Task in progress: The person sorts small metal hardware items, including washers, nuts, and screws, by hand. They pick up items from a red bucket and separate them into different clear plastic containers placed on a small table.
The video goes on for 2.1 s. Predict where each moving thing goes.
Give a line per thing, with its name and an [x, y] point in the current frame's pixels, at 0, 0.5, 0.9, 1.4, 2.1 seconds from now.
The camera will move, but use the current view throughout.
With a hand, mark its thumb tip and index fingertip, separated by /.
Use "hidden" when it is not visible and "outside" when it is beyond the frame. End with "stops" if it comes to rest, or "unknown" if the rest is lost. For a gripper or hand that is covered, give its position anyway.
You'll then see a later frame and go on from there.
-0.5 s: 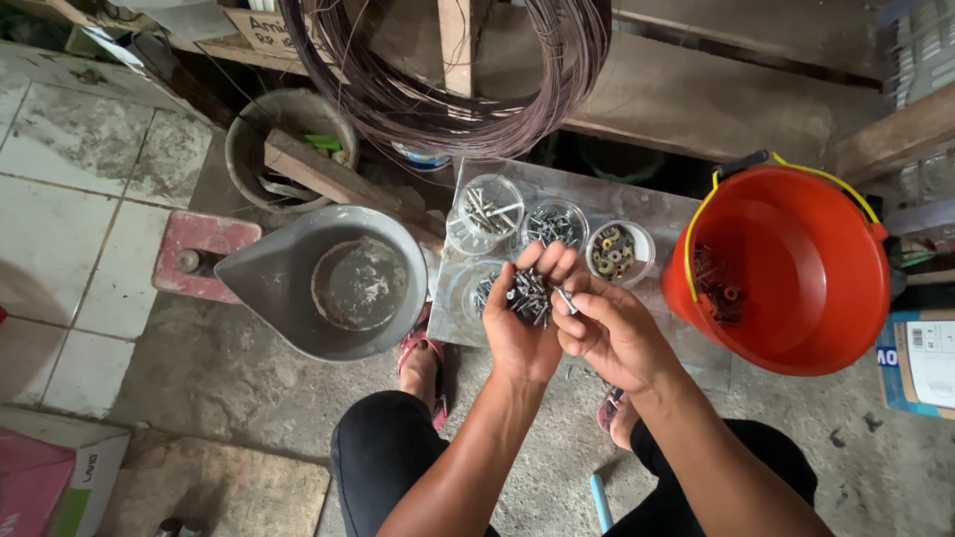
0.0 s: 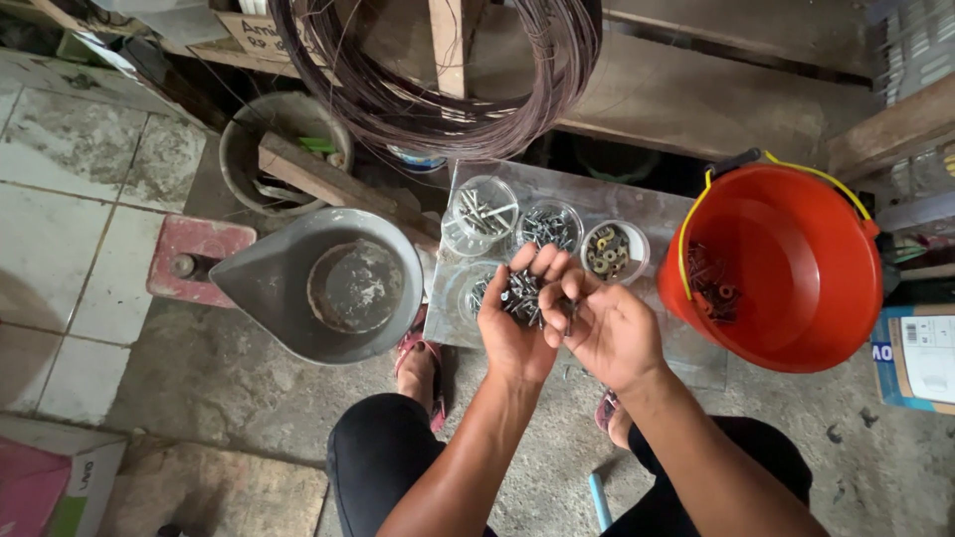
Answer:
handful of dark screws: [522, 297] [505, 291] [499, 289] [499, 289] [510, 287]
small silver screw: [569, 306] [613, 286] [585, 259] hidden hidden
left hand: [498, 269]/[528, 246] [481, 261]/[506, 237] [473, 258]/[499, 236] [477, 261]/[502, 235] [489, 268]/[515, 232]
right hand: [595, 291]/[573, 288] [630, 280]/[611, 238] [625, 229]/[591, 220] [601, 199]/[577, 184] [524, 321]/[522, 299]

